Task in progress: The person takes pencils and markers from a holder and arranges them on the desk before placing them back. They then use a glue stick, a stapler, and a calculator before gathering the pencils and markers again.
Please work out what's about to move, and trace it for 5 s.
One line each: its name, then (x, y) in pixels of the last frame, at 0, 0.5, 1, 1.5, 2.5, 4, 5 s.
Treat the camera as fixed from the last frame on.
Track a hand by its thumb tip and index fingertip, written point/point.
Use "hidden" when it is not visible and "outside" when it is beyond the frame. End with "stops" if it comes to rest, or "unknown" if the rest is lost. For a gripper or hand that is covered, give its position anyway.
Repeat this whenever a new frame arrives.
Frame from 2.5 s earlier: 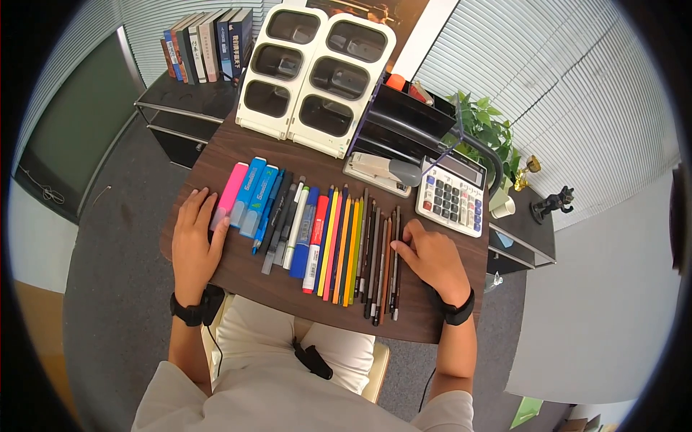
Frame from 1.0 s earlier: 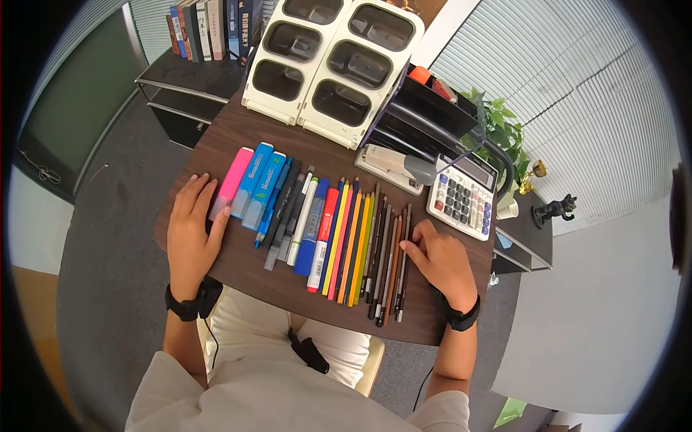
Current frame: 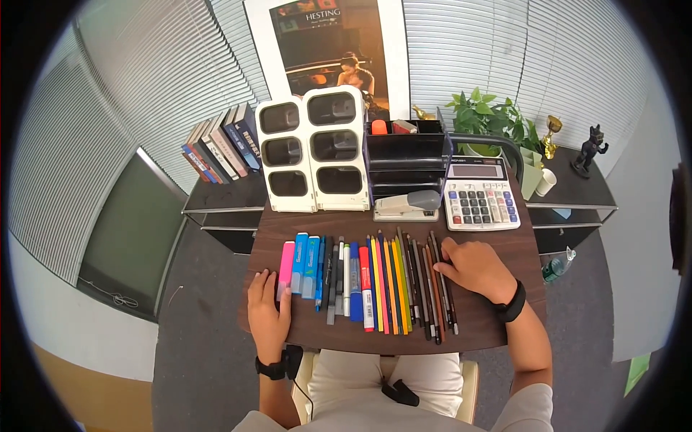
red and white marker: (365, 288) (365, 288) (365, 288) (365, 288) (365, 288) (370, 275) (379, 274)
left hand: (286, 289)/(272, 276) (284, 289)/(272, 276) (285, 290)/(271, 277) (285, 291)/(271, 276) (290, 297)/(279, 264) (310, 307)/(319, 263) (318, 311)/(325, 265)

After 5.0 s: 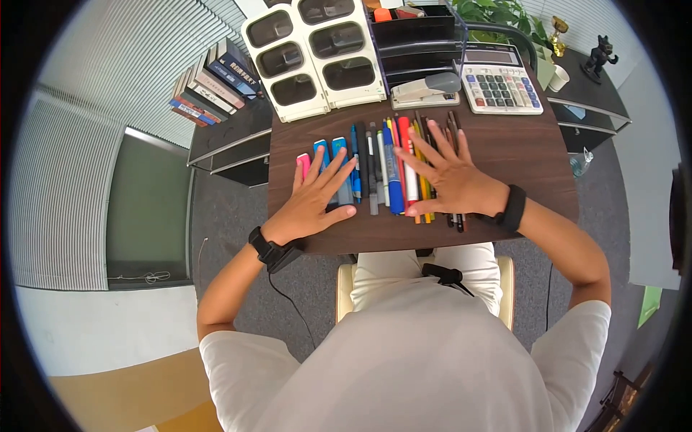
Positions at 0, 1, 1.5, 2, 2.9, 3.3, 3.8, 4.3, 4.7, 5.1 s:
red and white marker: (409, 164) (424, 129) (402, 151) (393, 152) (491, 149) (506, 153) (506, 153) (500, 166) (536, 156) (509, 188)
blue marker: (393, 171) (417, 136) (387, 166) (387, 166) (464, 137) (414, 138) (404, 168) stops
pink highlighter: (304, 167) (305, 179) (304, 178) (305, 165) (303, 181) stops
pink pencil: hidden (404, 134) (394, 157) stops
orange pencil: (416, 178) (434, 177) (414, 176) (395, 202) (410, 158) (404, 146) (398, 180) stops
yellow pencil: (423, 178) (444, 176) (423, 173) (405, 181) (440, 141) (437, 178) (425, 179) stops
pale yellow pencil: (390, 127) (382, 141) (388, 160) stops
blue ballpoint pen: (356, 163) (343, 162) (343, 162) (341, 165) (341, 157) stops
left hand: (353, 213)/(351, 162) (434, 217)/(442, 164) (322, 189)/(314, 143) (345, 206)/(341, 153) (493, 224)/(498, 161) (438, 220)/(441, 165) (386, 210)/(356, 170) (411, 229)/(386, 175) (406, 223)/(377, 174) (399, 220)/(374, 176)

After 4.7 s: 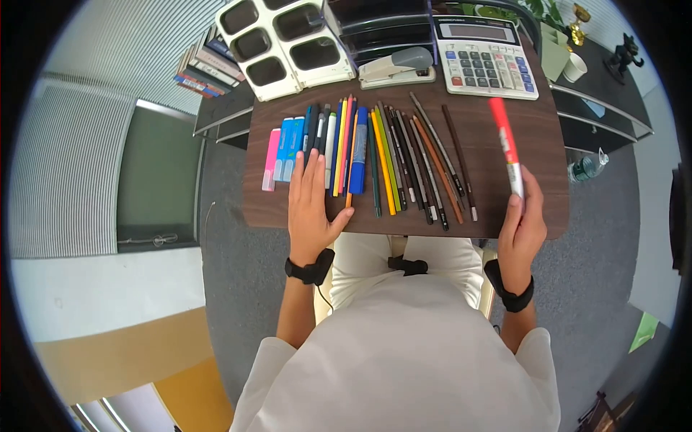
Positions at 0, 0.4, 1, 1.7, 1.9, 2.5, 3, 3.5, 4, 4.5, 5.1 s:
red and white marker: (508, 148) (470, 182) (458, 153) (430, 125) (439, 127) (445, 121) (452, 129) (449, 122) (465, 141) (500, 141) (498, 142)
blue marker: (359, 150) (359, 150) (351, 154) (358, 155) (358, 155) (358, 155) (358, 155) (358, 155) (420, 142) (433, 139) (426, 148)
pink highlighter: (270, 160) (270, 160) (270, 160) (265, 167) (263, 169) (269, 152) (275, 163) (281, 142) (281, 157) stops
white pen: (330, 149) (330, 149) (330, 149) (330, 149) (330, 149) (330, 149) (352, 140) (352, 142) (396, 115) (415, 134) (405, 123)
pink pencil: (345, 144) (345, 144) (337, 140) (351, 144) (351, 144) (351, 144) (357, 135) (359, 141) (375, 120) (372, 114) (363, 124)
orange pencil: (351, 161) (351, 161) (344, 152) (359, 169) (359, 169) (359, 169) (359, 169) (359, 169) (384, 172) (384, 173) (371, 164)
yellow pencil: (383, 162) (383, 162) (383, 162) (383, 162) (383, 162) (383, 162) (383, 162) (383, 162) (391, 159) (399, 156) hidden
pale yellow pencil: (339, 147) (339, 147) (330, 140) (344, 148) (344, 148) (344, 148) (335, 121) (348, 142) stops
black pen with gray cap: (320, 132) (320, 132) (320, 132) (320, 132) (320, 132) (320, 132) (326, 127) (324, 146) stops
brown pencil: (438, 168) (438, 168) (438, 168) (418, 135) (420, 120) (417, 144) (414, 119) (421, 154) (449, 165) (458, 159) (461, 157)
left hand: (356, 206)/(325, 156) (350, 203)/(323, 158) (351, 222)/(352, 188) unknown
right hand: (515, 193)/(525, 168) (487, 219)/(490, 201) (477, 188)/(483, 168) (397, 217)/(399, 161) (384, 208)/(391, 157) (414, 201)/(433, 145) (383, 184)/(395, 133) (433, 179)/(455, 125) (459, 171)/(480, 122) (511, 136)/(509, 117) (518, 117)/(511, 101)

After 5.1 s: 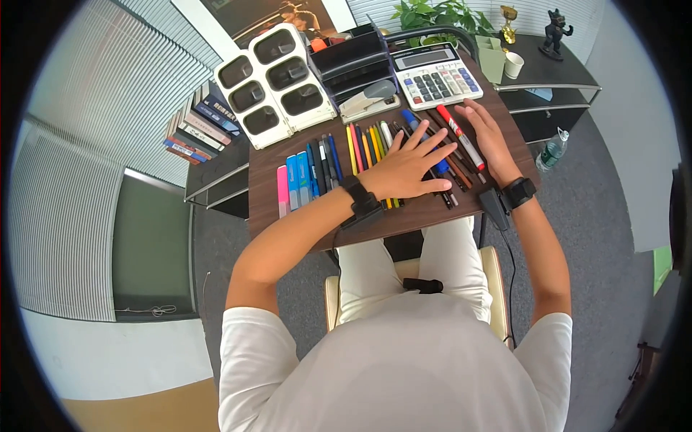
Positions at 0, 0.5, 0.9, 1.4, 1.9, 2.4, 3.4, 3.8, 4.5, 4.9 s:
red and white marker: (461, 136) (449, 136) (445, 136) (443, 138) (427, 142) (427, 142) (442, 127) (424, 128) (438, 117) (455, 130)
blue marker: (406, 148) (402, 150) (383, 155) (383, 155) (383, 155) (383, 155) (399, 161) (374, 155) (357, 147) (357, 147)
pink highlighter: (283, 191) (283, 191) (283, 191) (283, 184) (283, 176) (289, 176) (304, 174) (304, 174) (291, 178) (294, 181)
blue highlighter: (293, 183) (293, 183) (293, 183) (292, 177) (292, 173) (300, 169) (317, 162) (303, 173) stops
blue highlighter: (304, 178) (304, 178) (304, 178) (304, 178) (305, 178) (313, 171) (329, 156) (307, 164) (318, 175) (318, 175)
white pen: (383, 143) (373, 138) (376, 149) (350, 153) stops
pink pencil: (357, 148) (357, 148) (340, 141) (340, 168) (340, 168) (340, 168) (365, 153) (347, 158) (346, 167) (346, 167)
orange pencil: (364, 178) (354, 174) (362, 181) (352, 178) (352, 178) (352, 178) (380, 176) (360, 176) (354, 183) (354, 183)
pale yellow pencil: (351, 150) (351, 150) (351, 150) (351, 150) (351, 150) (351, 150) (354, 148) (342, 159) (344, 172) (344, 172)
blue ballpoint pen: (313, 171) (313, 171) (313, 171) (313, 171) (314, 174) (321, 164) (336, 143) (333, 153) (329, 169) (327, 177)
black pen with gray cap: (325, 167) (325, 167) (325, 167) (325, 167) (325, 167) (325, 167) (326, 156) (327, 152) (338, 176) (338, 176)
brown pencil: (435, 156) (437, 156) (437, 156) (437, 156) (437, 156) (437, 156) (415, 137) (405, 129) (403, 168) (403, 168)
right hand: (469, 108)/(461, 101) (444, 116)/(442, 106) (440, 117)/(439, 107) (435, 120)/(434, 108) (419, 115)/(418, 107) (436, 125)/(437, 108) (425, 187)/(425, 139) (392, 201)/(388, 153) (413, 170)/(409, 129) (348, 168)/(350, 161)

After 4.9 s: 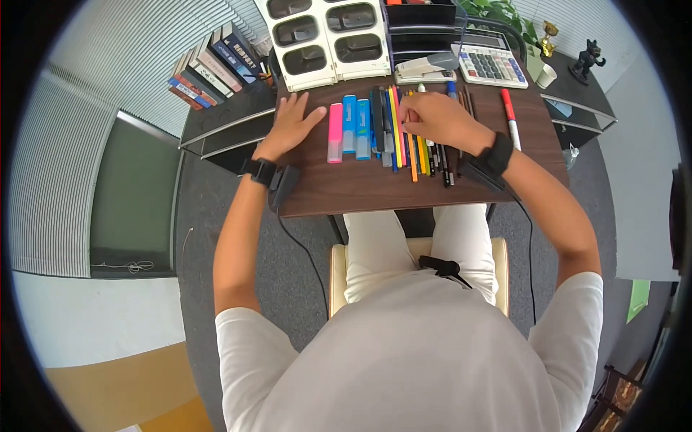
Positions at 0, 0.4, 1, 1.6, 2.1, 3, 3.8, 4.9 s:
pink pencil: (400, 126) (400, 126) (400, 126) (403, 126) (403, 124) (417, 123) (414, 121) (424, 133)
orange pencil: (412, 151) (412, 151) (412, 151) (412, 151) (412, 151) (412, 151) (412, 151) (413, 131)
yellow pencil: (422, 151) (422, 151) (422, 151) (422, 151) (422, 151) (422, 151) (416, 133) hidden
right hand: (408, 126)/(410, 120) (493, 89)/(504, 80) (412, 111)/(415, 104) (401, 122)/(414, 119) (401, 123)/(415, 118) (416, 127)/(429, 124) (406, 122)/(418, 131) (411, 123)/(428, 121)

